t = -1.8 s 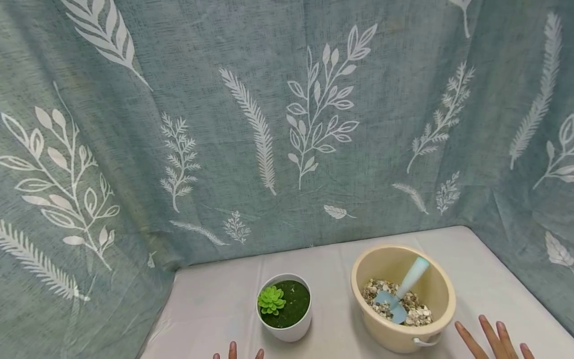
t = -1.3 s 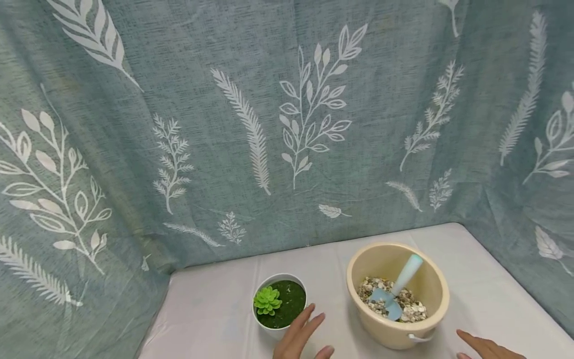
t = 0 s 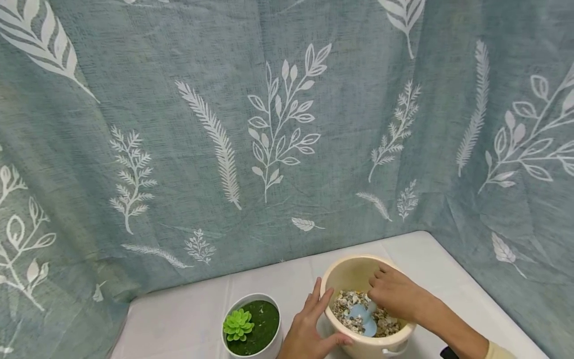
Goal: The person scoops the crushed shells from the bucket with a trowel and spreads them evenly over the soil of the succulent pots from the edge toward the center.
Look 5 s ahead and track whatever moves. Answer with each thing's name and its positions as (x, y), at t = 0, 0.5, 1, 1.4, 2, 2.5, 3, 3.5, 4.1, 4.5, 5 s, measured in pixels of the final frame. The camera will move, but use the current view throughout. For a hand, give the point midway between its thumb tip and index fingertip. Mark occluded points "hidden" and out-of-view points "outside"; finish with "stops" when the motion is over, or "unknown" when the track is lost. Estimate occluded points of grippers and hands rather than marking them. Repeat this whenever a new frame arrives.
light blue plastic trowel: (369, 312) (366, 306) (374, 293) (368, 281) (300, 287) (277, 285) (266, 289) (266, 293) (274, 297) (291, 294) (319, 299)
left hand: (331, 307) (330, 306) (328, 305) (295, 306) (225, 325) (228, 328) (228, 329) (228, 329) (228, 327) (228, 327) (234, 325)
right hand: (365, 298) (368, 295) (376, 282) (372, 271) (306, 275) (282, 274) (275, 278) (275, 281) (282, 284) (303, 281) (330, 293)

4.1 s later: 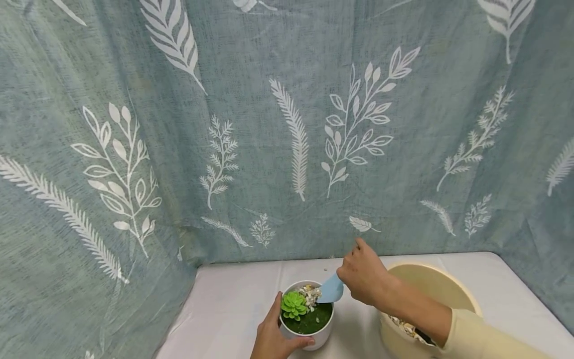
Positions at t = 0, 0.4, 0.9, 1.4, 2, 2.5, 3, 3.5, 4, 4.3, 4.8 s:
light blue plastic trowel: (335, 286) (351, 286) (381, 295) (435, 297) (434, 289) (428, 299) (414, 309) (418, 304) (430, 297) (438, 293) (420, 279)
left hand: (286, 307) (286, 307) (292, 305) (363, 300) (385, 305) (385, 304) (384, 306) (383, 303) (381, 301) (380, 300) (359, 292)
right hand: (341, 276) (364, 276) (393, 291) (447, 293) (438, 279) (426, 284) (414, 301) (424, 303) (437, 298) (445, 293) (431, 280)

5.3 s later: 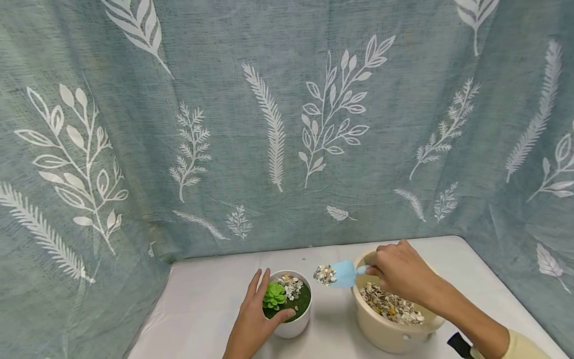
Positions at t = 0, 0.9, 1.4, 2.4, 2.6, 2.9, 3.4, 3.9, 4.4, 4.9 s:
light blue plastic trowel: (347, 273) (324, 285) (326, 286) (328, 286) (328, 287) (344, 285) (404, 279) (416, 283) (412, 292) (410, 295)
left hand: (273, 283) (269, 297) (269, 297) (268, 297) (268, 298) (267, 297) (298, 289) (355, 286) stops
right hand: (355, 271) (329, 281) (332, 278) (339, 274) (340, 274) (355, 279) (414, 276) (421, 267) (402, 267) (397, 269)

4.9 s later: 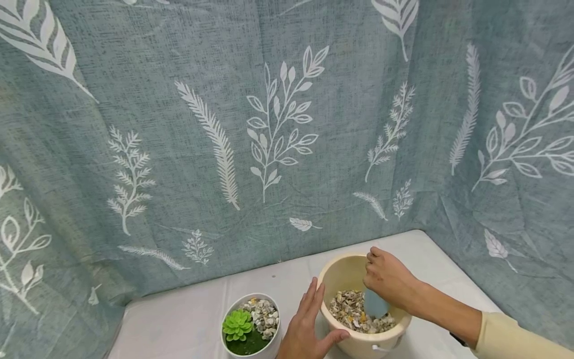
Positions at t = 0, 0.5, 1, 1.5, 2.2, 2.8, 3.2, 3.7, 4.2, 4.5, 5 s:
light blue plastic trowel: (376, 300) (364, 309) (362, 312) (360, 300) (370, 296) (363, 276) (325, 288) (285, 309) (277, 313) stops
left hand: (323, 300) (323, 300) (323, 299) (322, 300) (322, 301) (304, 301) (249, 310) (228, 325) stops
right hand: (361, 275) (360, 292) (357, 298) (367, 288) (378, 284) (374, 271) (334, 281) (290, 296) (281, 297) (281, 294) (274, 292)

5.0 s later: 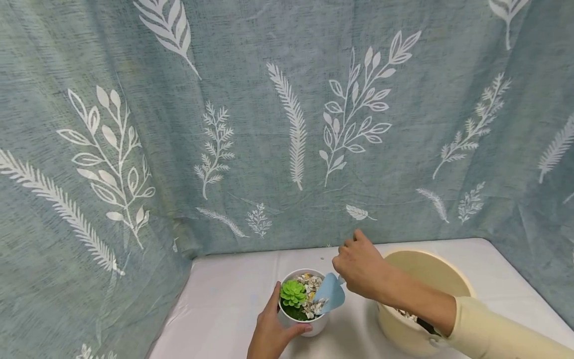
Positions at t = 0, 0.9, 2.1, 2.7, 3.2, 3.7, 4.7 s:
light blue plastic trowel: (333, 289) (334, 279) (443, 273) (435, 290) (420, 295) (418, 296) (427, 286)
left hand: (284, 297) (285, 295) (359, 276) (378, 284) stops
right hand: (335, 271) (340, 258) (451, 261) (424, 263) (416, 279) (419, 283) (435, 278)

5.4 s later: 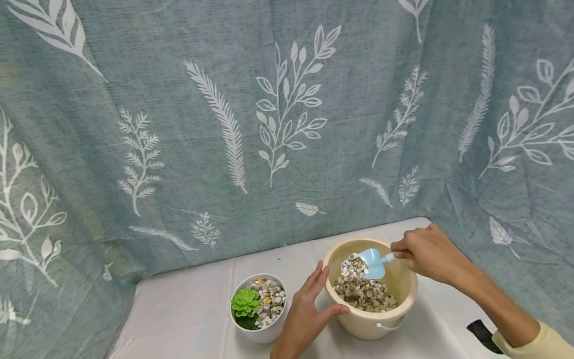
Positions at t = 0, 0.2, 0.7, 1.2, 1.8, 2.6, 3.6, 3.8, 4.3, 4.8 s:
light blue plastic trowel: (375, 262) (371, 260) (333, 269) (293, 288) (275, 301) (271, 309) (269, 314) (273, 312) (277, 306) (321, 265)
left hand: (325, 281) (324, 282) (279, 291) (239, 298) (238, 304) stops
right hand: (383, 257) (380, 255) (342, 264) (303, 278) (282, 291) (275, 299) (274, 297) (278, 295) (287, 286) (325, 260)

